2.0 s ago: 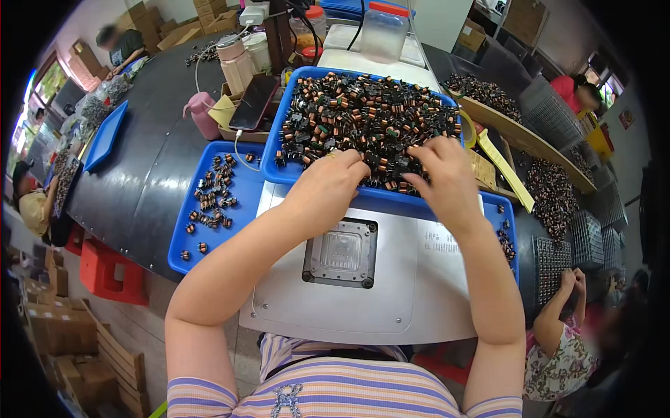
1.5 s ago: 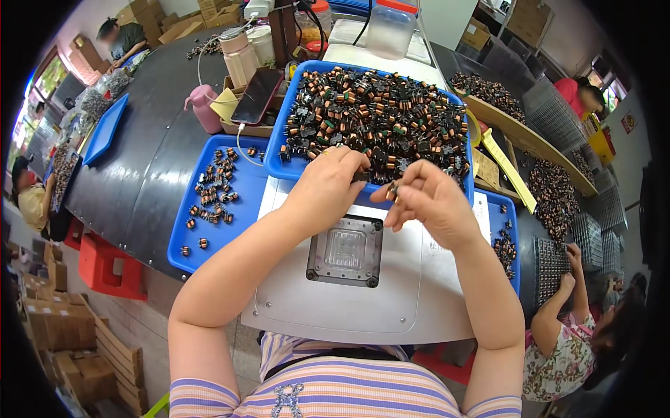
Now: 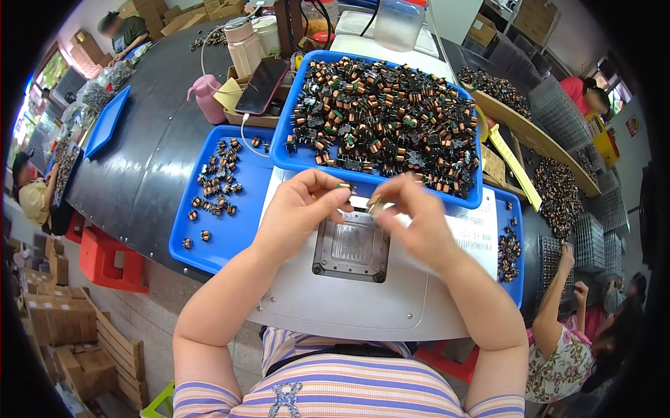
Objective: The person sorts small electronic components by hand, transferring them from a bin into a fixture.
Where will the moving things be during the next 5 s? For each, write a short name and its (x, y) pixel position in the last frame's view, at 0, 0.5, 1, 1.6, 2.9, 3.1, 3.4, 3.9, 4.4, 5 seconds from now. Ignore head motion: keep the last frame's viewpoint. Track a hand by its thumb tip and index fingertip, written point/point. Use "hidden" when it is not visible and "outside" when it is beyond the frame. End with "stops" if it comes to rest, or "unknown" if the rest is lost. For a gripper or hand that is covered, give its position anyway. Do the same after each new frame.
copper coil inductor: hidden (404, 149) (392, 195) (356, 238) (355, 237) (354, 241) (360, 226) hidden hidden hidden
copper coil inductor: hidden hidden hidden hidden (336, 167) (339, 174) (349, 187) hidden hidden hidden
copper coil inductor: hidden hidden hidden hidden hidden hidden hidden (398, 138) (394, 208) (386, 208)
left hand: (344, 189)/(344, 183) (357, 245)/(363, 236) (351, 252)/(358, 245) (342, 167)/(331, 160) (321, 156)/(335, 166) (323, 158)/(335, 170) (335, 173)/(345, 173) (354, 242)/(356, 241) (312, 225)/(318, 217) (328, 152)/(325, 144)
right hand: (378, 211)/(379, 193) (403, 155)/(409, 140) (402, 193)/(390, 190) (358, 247)/(363, 234) (358, 248)/(364, 235) (357, 250)/(362, 237) (368, 230)/(370, 221) (396, 145)/(403, 132) (402, 191)/(407, 197) (384, 218)/(372, 208)

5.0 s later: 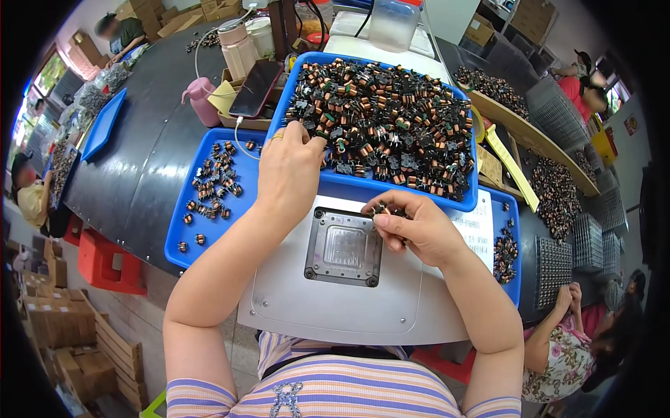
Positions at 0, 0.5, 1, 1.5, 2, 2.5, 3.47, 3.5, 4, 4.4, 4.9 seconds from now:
copper coil inductor: (379, 211) (348, 242) (346, 247) hidden hidden hidden hidden hidden hidden hidden hidden
copper coil inductor: hidden (338, 165) (337, 189) hidden hidden hidden hidden hidden hidden hidden hidden
copper coil inductor: hidden hidden hidden hidden hidden (351, 239) (494, 186) (503, 188) hidden hidden hidden
copper coil inductor: hidden hidden hidden hidden hidden hidden (334, 196) (336, 196) (352, 234) hidden hidden
copper coil inductor: hidden hidden hidden hidden hidden hidden hidden hidden hidden (432, 175) (357, 232)
left hand: (320, 155)/(317, 147) (328, 175)/(335, 153) (342, 203)/(343, 179) (346, 245)/(354, 236) (348, 227)/(352, 223) (344, 153)/(331, 140) (320, 191)/(329, 182) (324, 192)/(332, 183) (347, 232)/(352, 225) (347, 251)/(351, 245) (280, 213)/(280, 205)
right hand: (376, 221)/(364, 212) (355, 246)/(347, 235) (352, 252)/(349, 241) (430, 141)/(438, 133) (418, 168)/(418, 175) (357, 246)/(358, 236) (469, 192)/(473, 185) (488, 197)/(494, 191) (463, 192)/(459, 179) (432, 189)/(428, 175) (362, 237)/(361, 225)

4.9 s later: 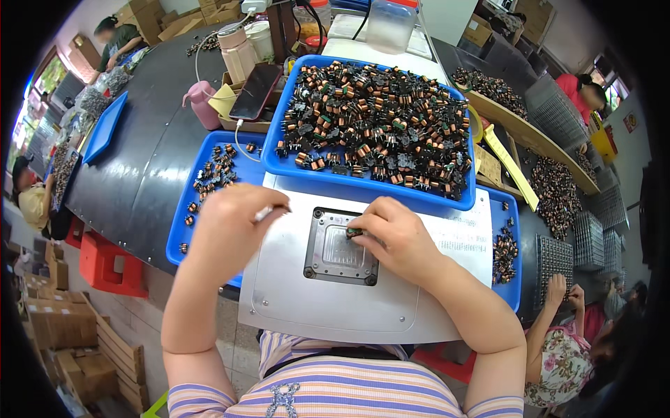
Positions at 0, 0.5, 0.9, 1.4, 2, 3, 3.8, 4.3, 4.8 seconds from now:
copper coil inductor: (354, 232) (344, 244) (343, 243) (343, 246) (345, 245) (350, 242) (340, 247) hidden hidden
copper coil inductor: hidden hidden hidden hidden (337, 149) (335, 193) (337, 195) (350, 219) hidden
left hand: (278, 214)/(278, 206) (349, 140)/(353, 118) (351, 146)/(351, 131) (344, 162)/(341, 146) (340, 158)/(336, 136) (327, 183)/(336, 177) (331, 186)/(339, 182) (345, 217)/(350, 208) (342, 254)/(347, 245)
right hand: (359, 237)/(358, 225) (349, 250)/(353, 240) (348, 251)/(352, 240) (346, 254)/(350, 242) (346, 251)/(350, 241) (353, 247)/(359, 235) (347, 254)/(354, 249) (439, 169)/(437, 163) (453, 161)/(445, 160)

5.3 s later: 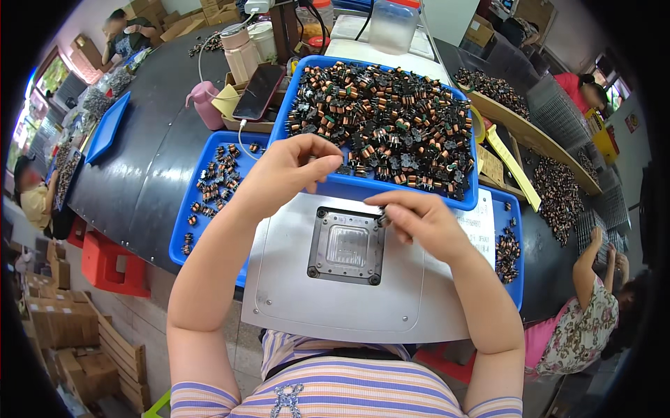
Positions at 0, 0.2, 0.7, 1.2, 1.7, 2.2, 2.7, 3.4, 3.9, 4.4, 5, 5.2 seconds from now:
copper coil inductor: (383, 219) (361, 233) (347, 243) (377, 199) hidden hidden hidden hidden hidden hidden hidden hidden
copper coil inductor: hidden hidden (351, 160) (339, 197) hidden hidden hidden hidden hidden hidden hidden hidden
copper coil inductor: hidden hidden hidden hidden (448, 160) (402, 189) (373, 212) (344, 247) hidden hidden hidden hidden
copper coil inductor: hidden hidden hidden hidden hidden hidden hidden hidden hidden hidden (413, 184) (370, 229)
left hand: (335, 166)/(337, 157) (344, 153)/(355, 130) (341, 165)/(346, 156) (339, 193)/(346, 180) (350, 243)/(356, 235) (348, 250)/(348, 247) (343, 255)/(349, 248) (323, 191)/(324, 154) (339, 188)/(341, 169) (332, 187)/(338, 167) (325, 181)/(330, 162) (332, 182)/(329, 167)
right hand: (387, 208)/(374, 205) (362, 240)/(357, 225) (351, 252)/(352, 239) (381, 218)/(378, 206) (449, 166)/(451, 155) (404, 196)/(403, 188) (381, 221)/(378, 208) (353, 255)/(355, 244) (457, 147)/(442, 167) (431, 177)/(436, 167) (411, 190)/(416, 186) (365, 237)/(373, 229)

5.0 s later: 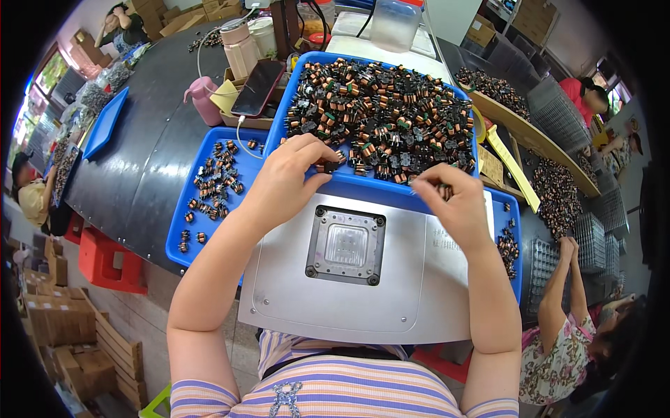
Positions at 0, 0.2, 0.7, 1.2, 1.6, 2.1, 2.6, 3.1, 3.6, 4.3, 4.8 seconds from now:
copper coil inductor: (417, 184) (373, 228) (352, 240) (347, 246) (502, 174) hidden hidden hidden hidden hidden hidden
copper coil inductor: (329, 166) (342, 176) (339, 191) (340, 192) (336, 196) (341, 208) (350, 231) hidden hidden hidden hidden
copper coil inductor: hidden hidden hidden hidden hidden hidden (419, 173) (384, 197) (378, 209) (347, 244) (386, 191)
copper coil inductor: hidden hidden hidden hidden hidden hidden hidden hidden hidden (335, 168) (334, 193)
left hand: (327, 178)/(333, 159) (335, 180)/(332, 164) (340, 201)/(332, 186) (331, 184)/(334, 183) (326, 180)/(333, 192) (336, 193)/(339, 202) (347, 232)/(355, 221) (346, 253)/(349, 251) (321, 150)/(321, 148) (324, 159)/(333, 153) (336, 194)/(331, 184)
right hand: (415, 190)/(419, 186) (367, 237)/(375, 229) (358, 250)/(360, 237) (353, 253)/(359, 245) (499, 184)/(503, 177) (480, 190)/(480, 172) (417, 183)/(425, 166) (382, 204)/(373, 192) (381, 209)/(365, 202) (352, 252)/(345, 239) (387, 195)/(385, 184)

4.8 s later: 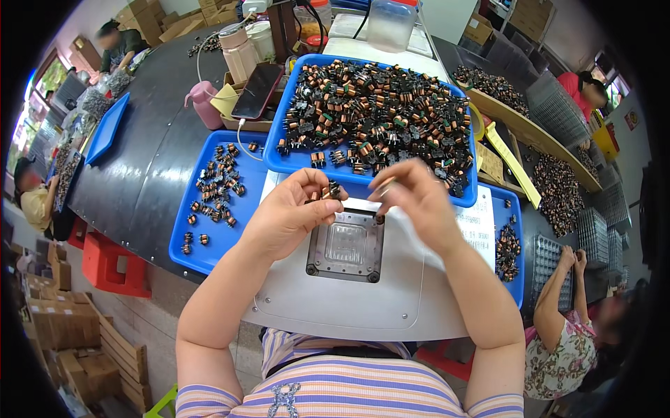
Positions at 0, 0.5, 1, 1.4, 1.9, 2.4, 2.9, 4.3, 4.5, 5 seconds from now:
copper coil inductor: (332, 191) (347, 219) hidden hidden hidden hidden hidden hidden hidden hidden
copper coil inductor: hidden (429, 149) (398, 188) (364, 212) (347, 240) (345, 244) hidden hidden hidden hidden
copper coil inductor: (317, 160) (317, 160) (317, 160) (317, 160) (317, 160) (321, 156) (337, 193) hidden hidden hidden
copper coil inductor: hidden hidden hidden hidden hidden hidden hidden (368, 208) (351, 239) (347, 242)
left hand: (334, 193)/(329, 183) (348, 206)/(350, 203) (347, 249)/(350, 241) (334, 234)/(338, 226) (306, 172)/(310, 150) (325, 160)/(317, 149) (343, 201)/(344, 180) (344, 241)/(354, 233) (342, 166)/(345, 160) (330, 162)/(332, 154)
right hand: (385, 193)/(382, 182) (432, 153)/(433, 145) (404, 177)/(387, 189) (372, 213)/(364, 205) (352, 247)/(346, 236) (351, 252)/(346, 240) (408, 165)/(425, 159) (378, 212)/(375, 203) (356, 246)/(358, 236) (352, 250)/(355, 238)

